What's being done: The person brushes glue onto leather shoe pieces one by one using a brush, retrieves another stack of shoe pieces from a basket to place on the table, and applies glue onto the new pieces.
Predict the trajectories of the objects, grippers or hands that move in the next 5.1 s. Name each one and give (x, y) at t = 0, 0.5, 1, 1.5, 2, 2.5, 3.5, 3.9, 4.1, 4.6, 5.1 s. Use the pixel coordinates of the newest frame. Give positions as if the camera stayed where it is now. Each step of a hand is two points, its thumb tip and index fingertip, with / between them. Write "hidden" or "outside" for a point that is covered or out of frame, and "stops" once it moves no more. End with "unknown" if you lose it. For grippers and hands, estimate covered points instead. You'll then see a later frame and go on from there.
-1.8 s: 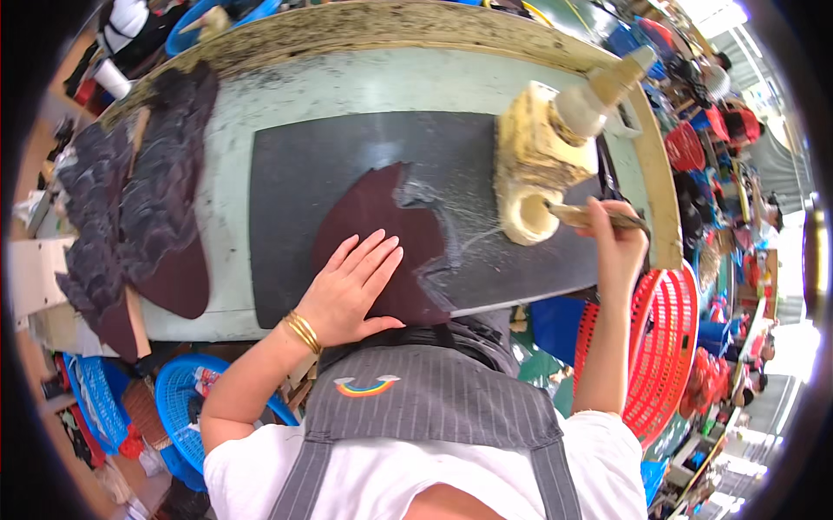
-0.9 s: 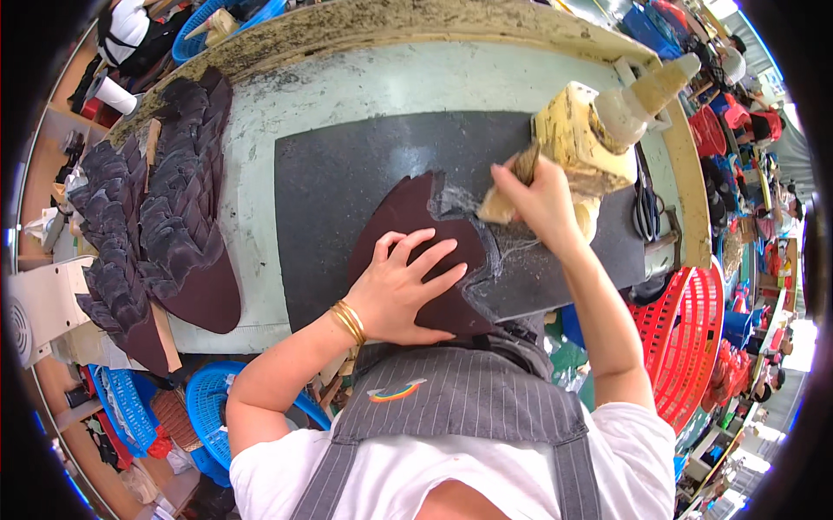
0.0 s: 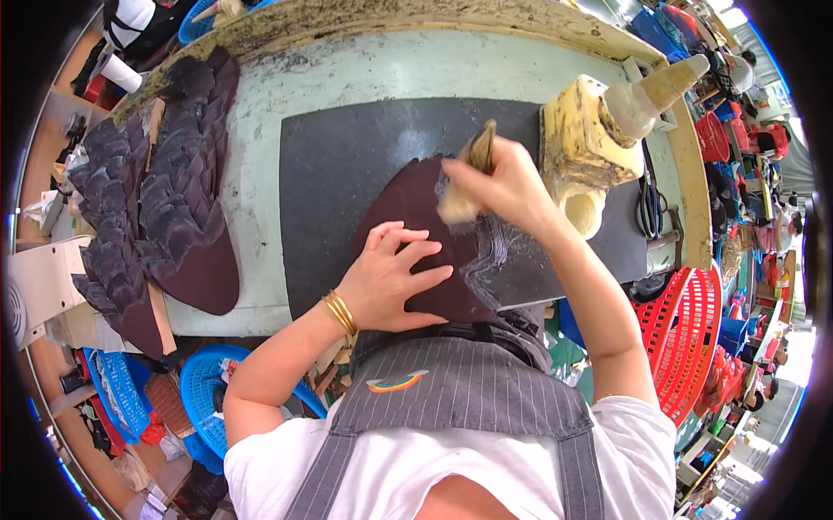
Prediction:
wooden glue brush: (469, 173) (490, 270) (467, 195) (480, 299) (564, 281) (635, 223) (509, 166) (537, 261) (535, 259) (485, 192) (502, 277)
maroon leather shoe piece: (424, 242) (424, 242) (424, 242) (386, 185) (131, 327) (129, 318) stops
left hand: (435, 318)/(448, 274) (434, 309)/(429, 267) (440, 318)/(436, 277) (381, 220)/(388, 191) (161, 326)/(139, 328) (437, 314)/(447, 249) (443, 318)/(472, 258) (434, 313)/(463, 262) (431, 314)/(458, 262) (441, 315)/(439, 276) (439, 309)/(433, 272)
right hand: (452, 169)/(467, 175) (472, 279)/(489, 276) (447, 186)/(456, 178) (472, 307)/(474, 291) (538, 267)/(546, 267) (638, 209)/(635, 208) (507, 167)/(511, 179) (531, 246)/(531, 245) (534, 242)/(532, 242) (467, 192)/(479, 195) (483, 283)/(493, 278)

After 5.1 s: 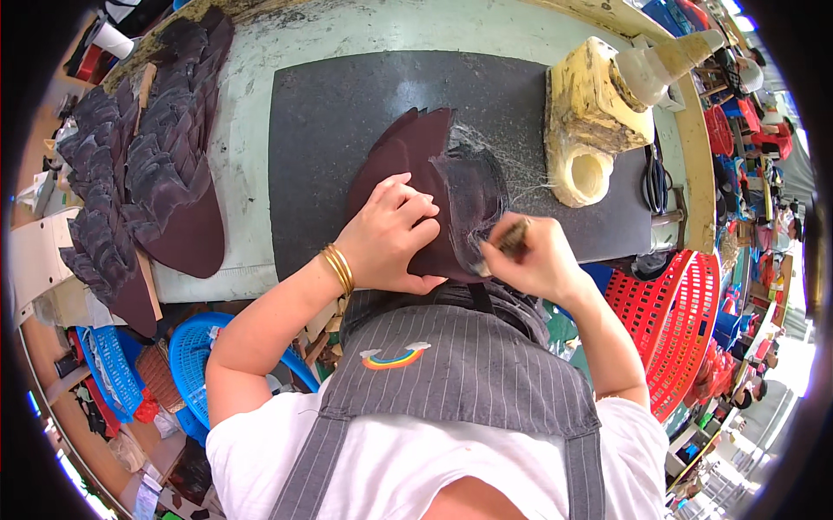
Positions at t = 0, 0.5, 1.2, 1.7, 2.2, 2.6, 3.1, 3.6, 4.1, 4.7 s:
wooden glue brush: (505, 243) (491, 127) (501, 293) (530, 265) (632, 196) (622, 181) (577, 159) (501, 115) (518, 204) (471, 166)
maroon leather shoe piece: (419, 201) (419, 201) (433, 187) (174, 240) stops
maroon leather shoe piece: hidden hidden hidden (426, 204) (426, 204) (432, 208) (409, 197) stops
left hand: (435, 275)/(430, 235) (438, 280)/(429, 241) (435, 218)/(439, 192) (219, 244)/(192, 243) (434, 286)/(451, 220) (437, 228)/(435, 216) (427, 255)/(434, 221) (453, 281)/(463, 210) (447, 278)/(451, 223) (443, 286)/(438, 247)
right hand: (484, 248)/(495, 243) (479, 135)/(485, 128) (491, 287)/(490, 268) (503, 264)/(506, 251) (629, 182)/(628, 180) (636, 159)/(629, 159) (575, 137)/(568, 139) (478, 100)/(489, 107) (510, 183)/(512, 190) (447, 155)/(458, 153)

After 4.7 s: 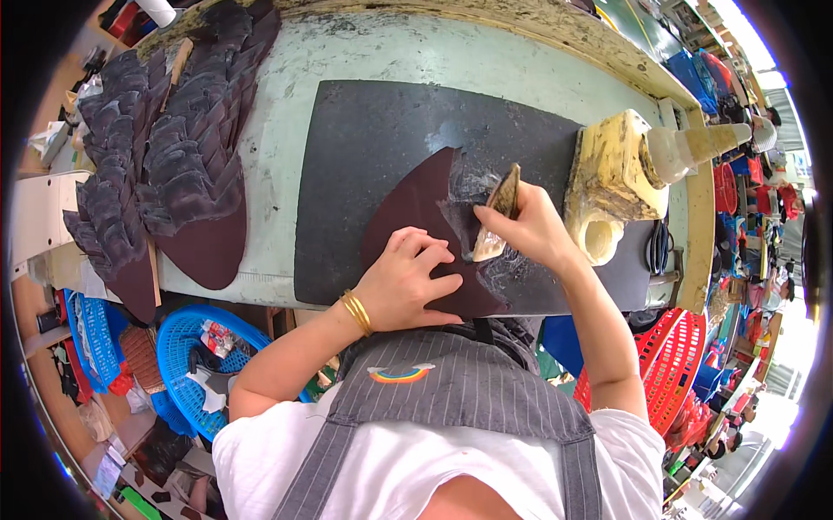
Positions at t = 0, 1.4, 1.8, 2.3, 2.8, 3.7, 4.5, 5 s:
wooden glue brush: (497, 213) (561, 315) (537, 306) (643, 220) (623, 208) (498, 157) (506, 202) (478, 221)
maroon leather shoe piece: (429, 237) (431, 208) (186, 250) (205, 240) stops
maroon leather shoe piece: hidden (441, 258) (441, 258) (441, 258) (453, 221) (408, 241) stops
left hand: (453, 319)/(454, 283) (424, 268)/(425, 227) (231, 282)/(202, 272) (438, 310)/(443, 248) (426, 279)/(470, 237) (439, 319)/(458, 267) (430, 318)/(445, 280) (437, 319)/(435, 281)
right hand: (478, 200)/(487, 198) (527, 296)/(529, 287) (514, 298)/(523, 292) (635, 195)/(638, 196) (628, 189)/(623, 195) (478, 151)/(485, 160) (485, 187)/(490, 195) (456, 208)/(465, 207)

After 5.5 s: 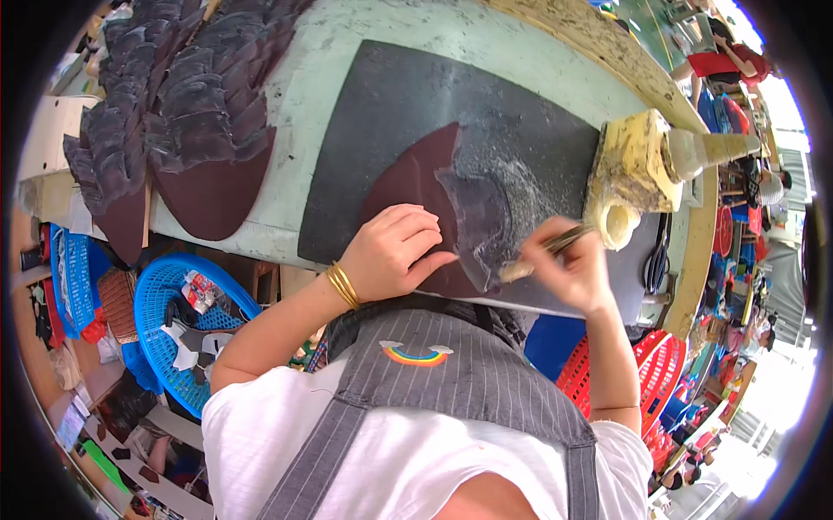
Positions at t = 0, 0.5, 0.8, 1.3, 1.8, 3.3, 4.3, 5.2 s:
wooden glue brush: (543, 252) (479, 129) (576, 143) (612, 229) (608, 247) (614, 258) (622, 256) (622, 256)
yellowed glue dispenser with bottle on top: (638, 166) (638, 166) (638, 166) (638, 166) (638, 166) (650, 184) stops
maroon leather shoe piece: (429, 212) (429, 212) (425, 237) (151, 244) (139, 209) (118, 202) stops
left hand: (449, 260)/(436, 234) (431, 205)/(411, 157) (423, 224)/(391, 196) (127, 268)/(121, 255) (116, 220)/(117, 221) (632, 195)/(661, 125) unknown
right hand: (524, 245)/(529, 242) (466, 134)/(475, 128) (570, 133)/(570, 132) (618, 218)/(613, 216) (608, 235)/(605, 232) (593, 265)/(610, 248) (427, 375)/(420, 370) (517, 406)/(516, 402)

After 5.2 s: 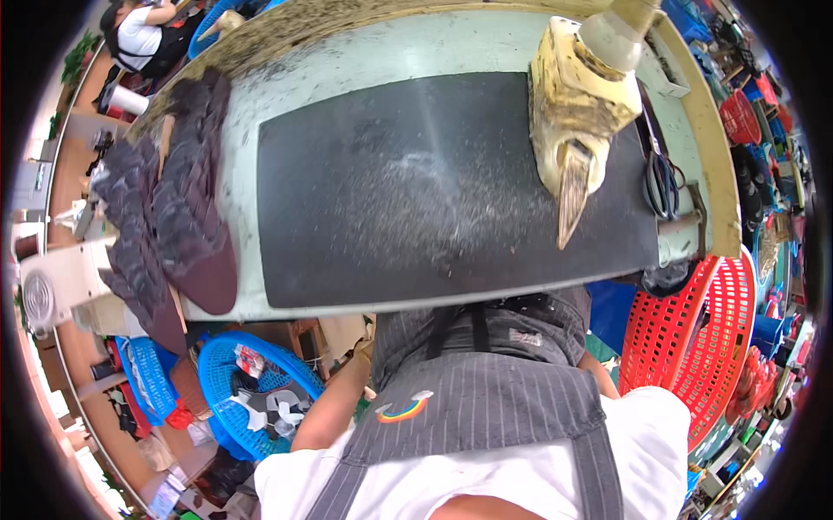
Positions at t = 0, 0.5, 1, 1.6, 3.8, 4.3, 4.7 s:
stack of dark leather shoe pieces: (694, 337) (694, 337) (694, 337) (691, 319) (397, 201) (395, 8) outside
left hand: (275, 392)/(274, 391) (369, 245)/(368, 242) (418, 229)/(414, 229) (398, 255)/(395, 257) (346, 266)/(372, 225) (368, 16)/(381, 17) (334, 27)/(333, 32)
right hand: (584, 394)/(583, 389) (619, 373)/(618, 376) (659, 326)/(684, 317) (650, 332)/(668, 322) (435, 392)/(424, 367) (721, 366)/(722, 365) (678, 374)/(676, 382)

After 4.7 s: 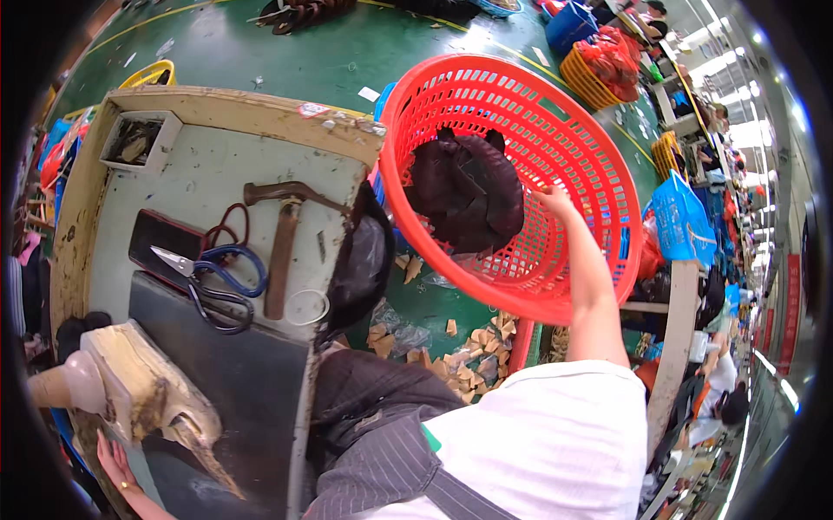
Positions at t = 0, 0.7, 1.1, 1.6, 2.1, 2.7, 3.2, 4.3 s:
stack of dark leather shoe pieces: (469, 188) (465, 180) (444, 173) (434, 178) (448, 183) outside (144, 488) hidden
left hand: (104, 442)/(106, 434) outside outside outside outside (482, 502)/(377, 442) outside outside
right hand: (530, 188)/(539, 190) (493, 178)/(494, 177) (460, 164)/(456, 158) (428, 160)/(461, 146) (432, 172)/(446, 151) (408, 486)/outside unknown

